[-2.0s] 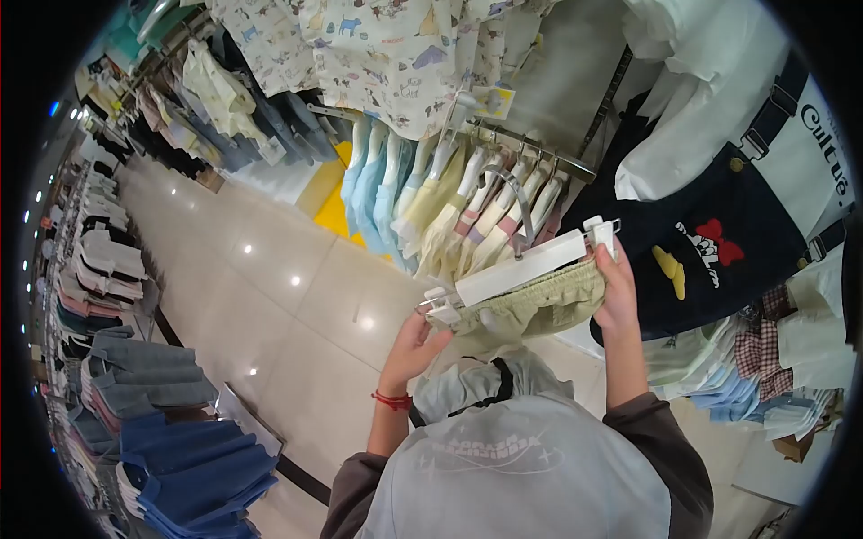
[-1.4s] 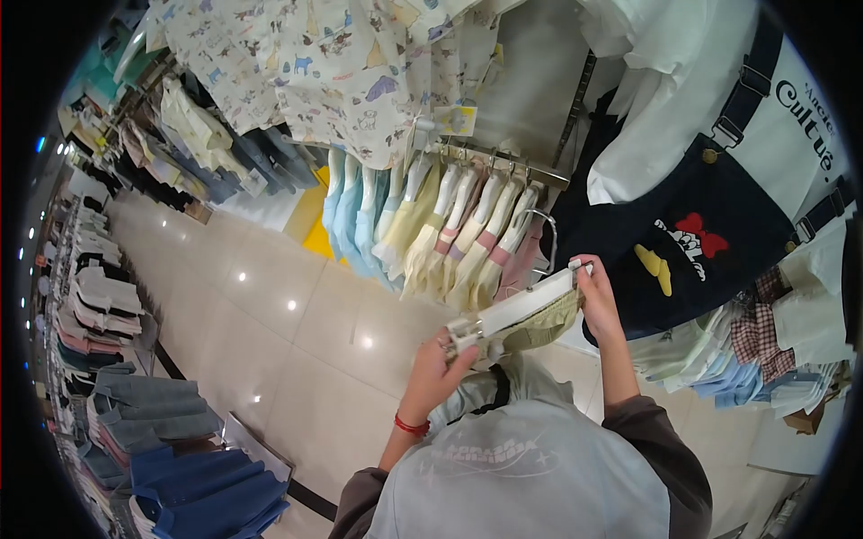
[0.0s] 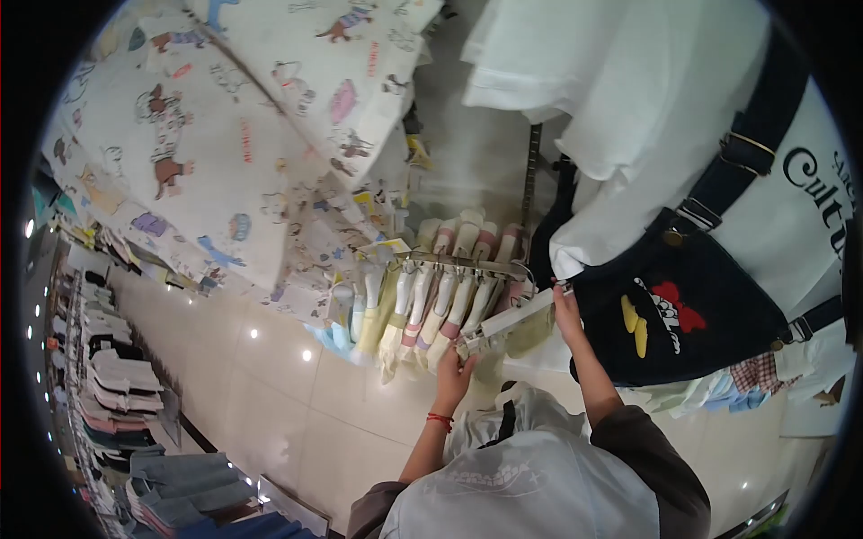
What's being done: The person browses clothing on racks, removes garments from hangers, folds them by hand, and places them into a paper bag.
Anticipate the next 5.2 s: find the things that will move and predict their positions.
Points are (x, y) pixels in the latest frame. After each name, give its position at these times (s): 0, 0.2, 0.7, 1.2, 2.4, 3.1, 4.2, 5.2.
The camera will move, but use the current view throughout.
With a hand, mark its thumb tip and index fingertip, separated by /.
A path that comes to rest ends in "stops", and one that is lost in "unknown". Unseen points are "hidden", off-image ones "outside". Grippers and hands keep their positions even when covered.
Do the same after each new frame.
light green shorts on white clip hanger: (518, 327) (513, 335) (511, 345) (543, 348) (509, 381) (553, 315) (525, 313) (539, 347)
navy overalls with white printed T-shirt: (678, 287) (678, 287) (678, 287) (678, 287) (677, 287) (683, 280) (675, 286) (631, 252)
left hand: (475, 357)/(467, 353) (470, 372)/(460, 375) (463, 378)/(459, 365) (486, 368)/(485, 357) (481, 413)/(471, 405) (562, 348)/(552, 336) (521, 347)/(512, 335) (526, 442)/(522, 433)
right hand: (553, 286)/(556, 277) (551, 311)/(552, 304) (557, 311)/(557, 307) (588, 312)/(595, 309) (554, 293)/(561, 269) (573, 281)/(577, 264) (557, 317)/(561, 300) (596, 442)/(597, 438)

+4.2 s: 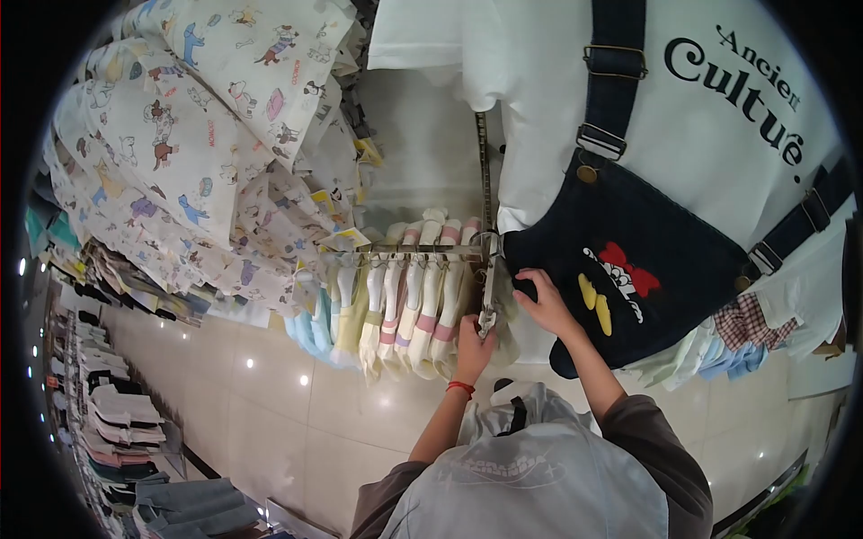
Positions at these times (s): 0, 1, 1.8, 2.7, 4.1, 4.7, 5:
light green shorts on white clip hanger: (491, 296) (509, 333) stops
navy overalls with white printed T-shirt: (636, 249) (587, 224) (573, 243) (566, 243) (613, 279) (614, 287) (592, 251)
left hand: (491, 330)/(480, 319) (515, 430)/(510, 422) (645, 362)/(642, 344) (482, 269)/(475, 249) (516, 300)/(523, 282) (529, 341)/(512, 327) (541, 328)/(528, 291)
right hand: (518, 293)/(521, 277) (583, 420)/(584, 415) (705, 375)/(723, 336) (680, 329)/(677, 305) (689, 363)/(702, 329) (694, 339)/(714, 329) (653, 345)/(662, 312)

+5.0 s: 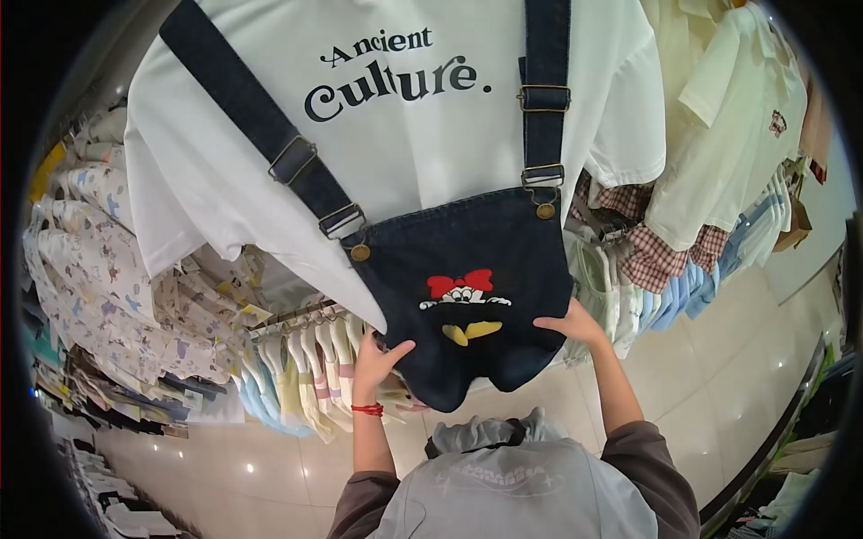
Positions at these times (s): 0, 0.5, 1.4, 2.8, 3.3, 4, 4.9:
navy overalls with white printed T-shirt: (458, 263) (476, 262) (484, 274) (487, 298) (504, 306) (463, 296) (477, 271)
left hand: (410, 343)/(394, 316) (394, 361)/(394, 354) (438, 452)/(443, 443) (496, 423)/(464, 418) (534, 357)/(535, 352) (547, 381)/(548, 381) (684, 255)/(668, 239)
right hand: (538, 323)/(541, 290) (580, 323)/(579, 318) (612, 365)/(607, 361) (617, 399)/(616, 396) (620, 409)/(618, 405) (592, 412)/(596, 400) (727, 256)/(716, 249)

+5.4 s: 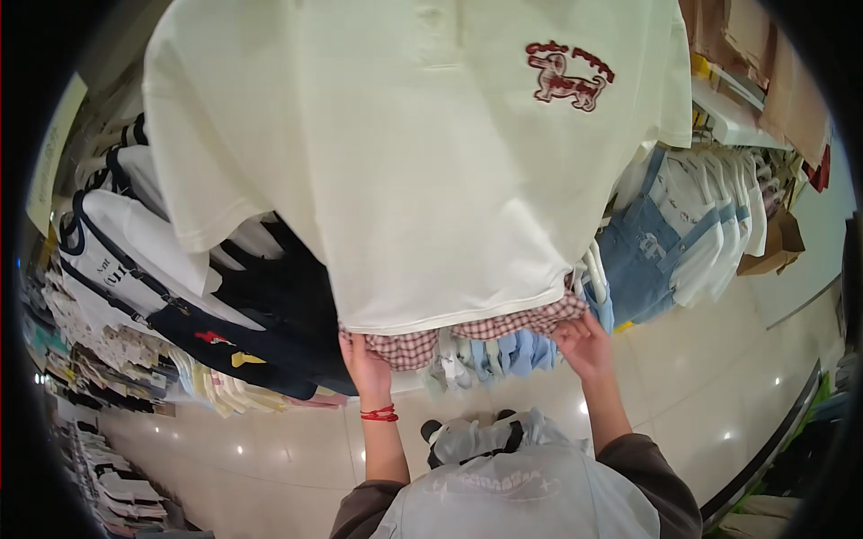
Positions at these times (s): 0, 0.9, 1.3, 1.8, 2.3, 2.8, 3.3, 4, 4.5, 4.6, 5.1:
cream polo shirt with red plaid shorts: (438, 175) (551, 203) (565, 206) (538, 224) (541, 216) (493, 181) (477, 177) (464, 189) (463, 201) (463, 206) (540, 195)
left hand: (356, 328)/(352, 315) (531, 322)/(527, 303) (534, 346)/(536, 329) (522, 362)/(520, 338) (533, 363)/(533, 344) (357, 286)/(372, 256) (354, 298)/(367, 289) (413, 332)/(407, 322) (399, 360)/(397, 366) (397, 362)/(396, 370) (431, 362)/(429, 359)
right hand: (585, 308)/(584, 315) (534, 382)/(534, 385) (562, 370)/(571, 354) (577, 346)/(582, 342) (563, 364)/(536, 333) (647, 285)/(626, 258) (622, 279)/(615, 264) (590, 318)/(589, 308) (594, 350)/(589, 352) (591, 356)/(586, 357) (635, 357)/(634, 355)

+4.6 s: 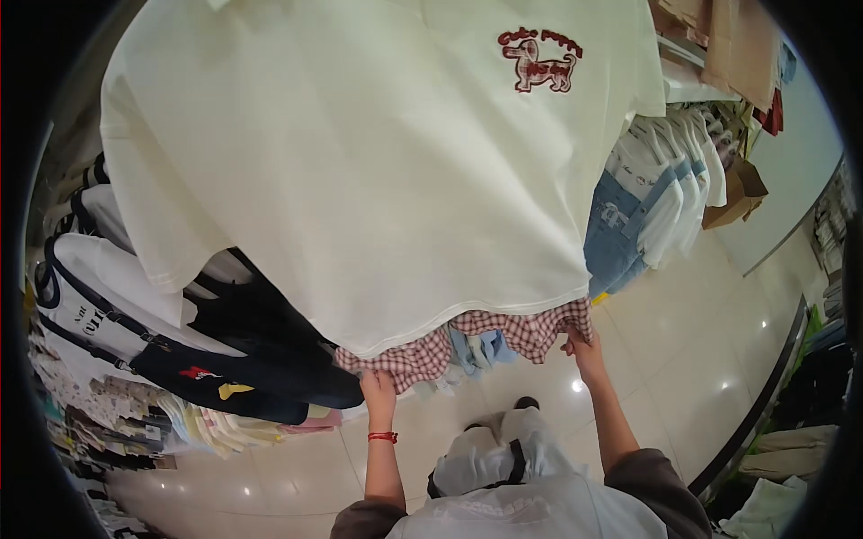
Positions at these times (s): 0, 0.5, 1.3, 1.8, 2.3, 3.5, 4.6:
cream polo shirt with red plaid shorts: (418, 195) (489, 171) (473, 139) (475, 162) stops
light blue denim overalls with white T-shirt: (616, 218) (616, 218) (616, 218) (616, 218) (616, 206) (628, 235) (657, 242)
left hand: (381, 369)/(382, 377) (414, 362)/(412, 361) (491, 323)/(497, 326) (498, 321)/(505, 329) (620, 199)/(588, 180) (618, 257)/(608, 261) (650, 291)/(635, 284)
right hand: (572, 328)/(567, 330) (616, 321)/(615, 320) (691, 285)/(688, 287) (676, 254)/(683, 237) (670, 220)/(667, 224) (654, 255)/(655, 242) (686, 271)/(679, 273)

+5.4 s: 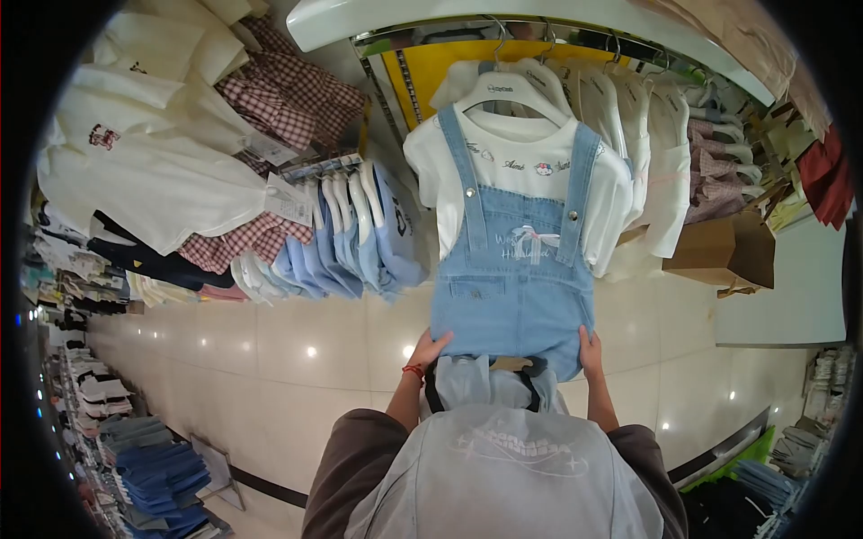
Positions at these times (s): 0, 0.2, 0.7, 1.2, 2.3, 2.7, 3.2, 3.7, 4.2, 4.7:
light blue denim overalls with white T-shirt: (520, 243) (519, 252) (518, 244) (525, 229) (386, 168) stops
light blue T-shirt on white hanger: (399, 236) (399, 236) (399, 236) (391, 220) (392, 228) (392, 223) (381, 221) (447, 243) (440, 281) (438, 329)
left hand: (451, 333)/(446, 327) (456, 350)/(450, 341) (439, 320)/(430, 318) (399, 252)/(368, 248) (402, 288)/(400, 275) (412, 290)/(412, 274) (399, 254)/(382, 244) (396, 286)/(400, 277) (354, 349)/(356, 363) (397, 327)/(377, 300)
right hand: (581, 328)/(580, 326) (566, 347)/(567, 342) (561, 358)/(562, 354) (555, 351)/(559, 354) (384, 228)/(397, 203) (382, 199)/(396, 196) (390, 205)/(400, 197) (512, 172)/(500, 168) (501, 222)/(502, 209) (491, 318)/(492, 294)

